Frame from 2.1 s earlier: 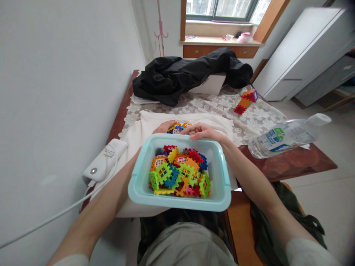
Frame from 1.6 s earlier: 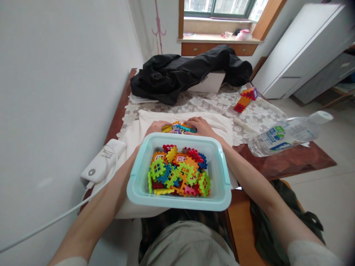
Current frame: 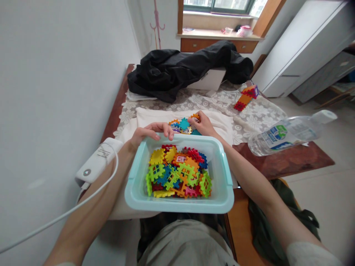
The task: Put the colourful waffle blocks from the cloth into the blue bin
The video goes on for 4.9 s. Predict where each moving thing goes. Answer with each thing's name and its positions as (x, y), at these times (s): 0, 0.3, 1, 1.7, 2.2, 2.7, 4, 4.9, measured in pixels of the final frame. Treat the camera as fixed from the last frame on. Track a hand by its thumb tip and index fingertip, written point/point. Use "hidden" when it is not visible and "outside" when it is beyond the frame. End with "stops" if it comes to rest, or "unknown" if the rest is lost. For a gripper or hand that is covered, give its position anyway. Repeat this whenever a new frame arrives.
orange window waffle block: (195, 117) (199, 111) (212, 172) stops
teal waffle block: (185, 124) (185, 124) (186, 127) (193, 118) (201, 164) stops
purple window waffle block: (175, 131) (175, 131) (175, 131) (166, 127) (158, 122) (161, 147) stops
yellow window waffle block: hidden hidden hidden (187, 128) (187, 128) (189, 128) (201, 138) (203, 151)
grey window waffle block: hidden hidden hidden hidden (169, 129) (169, 129) (155, 123) (158, 176)
left hand: (161, 140)/(165, 137) (160, 138)/(163, 136) (166, 128)/(169, 126) (169, 128)/(168, 124) (157, 118)/(157, 117) (172, 131)/(174, 125) (156, 119)/(155, 117) (172, 137)/(177, 129)
right hand: (189, 118)/(197, 120) (203, 106)/(202, 112) (182, 132)/(180, 123) (196, 113)/(195, 118) (204, 119)/(197, 132) (183, 131)/(182, 127) (202, 131)/(195, 137) (181, 134)/(178, 124)

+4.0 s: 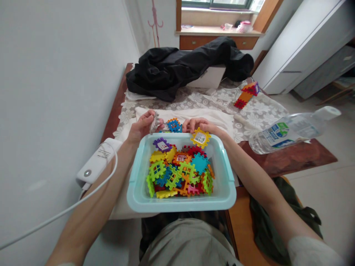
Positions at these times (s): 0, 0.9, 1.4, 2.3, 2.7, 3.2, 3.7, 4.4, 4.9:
yellow window waffle block: (200, 137) (204, 150) stops
grey window waffle block: (154, 123) (157, 180) stops
blue waffle block: (174, 126) (174, 126) (178, 126) (191, 164) (195, 186) stops
red waffle block: hidden hidden (165, 131) (161, 126) (161, 130) (170, 161) stops
orange window waffle block: hidden hidden hidden (180, 124) (180, 124) (193, 113) (201, 170) stops
lime green waffle block: hidden hidden hidden hidden hidden (167, 132) (159, 125) (157, 158) (157, 158)
left hand: (154, 119)/(154, 117) (172, 136)/(177, 128) (171, 132)/(173, 122) (168, 130)/(163, 122) (153, 125)/(165, 125) (169, 134)/(173, 130) (169, 124)/(168, 123) (161, 120)/(166, 128) (169, 133)/(172, 127)
right hand: (202, 130)/(195, 136) (181, 133)/(177, 124) (184, 129)/(183, 124) (203, 122)/(197, 127) (183, 133)/(181, 127) (197, 111)/(194, 117) (183, 130)/(182, 124) (184, 135)/(182, 130) (186, 124)/(189, 120)

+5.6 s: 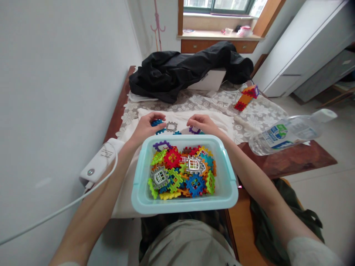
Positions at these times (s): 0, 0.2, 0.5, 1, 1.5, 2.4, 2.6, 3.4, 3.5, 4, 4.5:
blue waffle block: (157, 123) (158, 123) (162, 130) (161, 141) (158, 162) stops
blue waffle block: hidden hidden hidden (156, 138) (154, 135) (161, 150) stops
purple window waffle block: (195, 130) (191, 128) (192, 130) (191, 130) (194, 124) (191, 128) (189, 130) (191, 130) (189, 130) (189, 128) (189, 126)
left hand: (167, 125)/(164, 118) (161, 117)/(158, 114) (165, 124)/(163, 120) (161, 132)/(166, 129) (145, 123)/(165, 127) (166, 137)/(181, 129) (169, 124)/(180, 129) (174, 135)/(178, 131) (175, 132)/(175, 131) (172, 132)/(176, 128) (170, 136)/(173, 130)
right hand: (188, 122)/(188, 127) (184, 132)/(183, 129) (185, 136)/(183, 131) (184, 132)/(183, 130) (187, 127)/(188, 124) (186, 136)/(185, 126) (186, 138)/(180, 127) (191, 137)/(184, 128) (187, 137)/(182, 128) (185, 137)/(180, 127) (184, 128)/(184, 125)

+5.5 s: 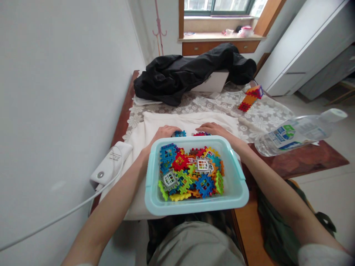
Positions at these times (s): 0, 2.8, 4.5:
purple window waffle block: hidden (191, 131) (198, 111)
blue waffle block: (179, 134) hidden (170, 115)
red waffle block: (201, 134) (183, 132) (182, 128)
left hand: (180, 138)/(183, 135) (180, 140)/(179, 133) (170, 119)/(165, 118)
right hand: (203, 138)/(195, 133) (190, 139)/(188, 128) (200, 117)/(201, 116)

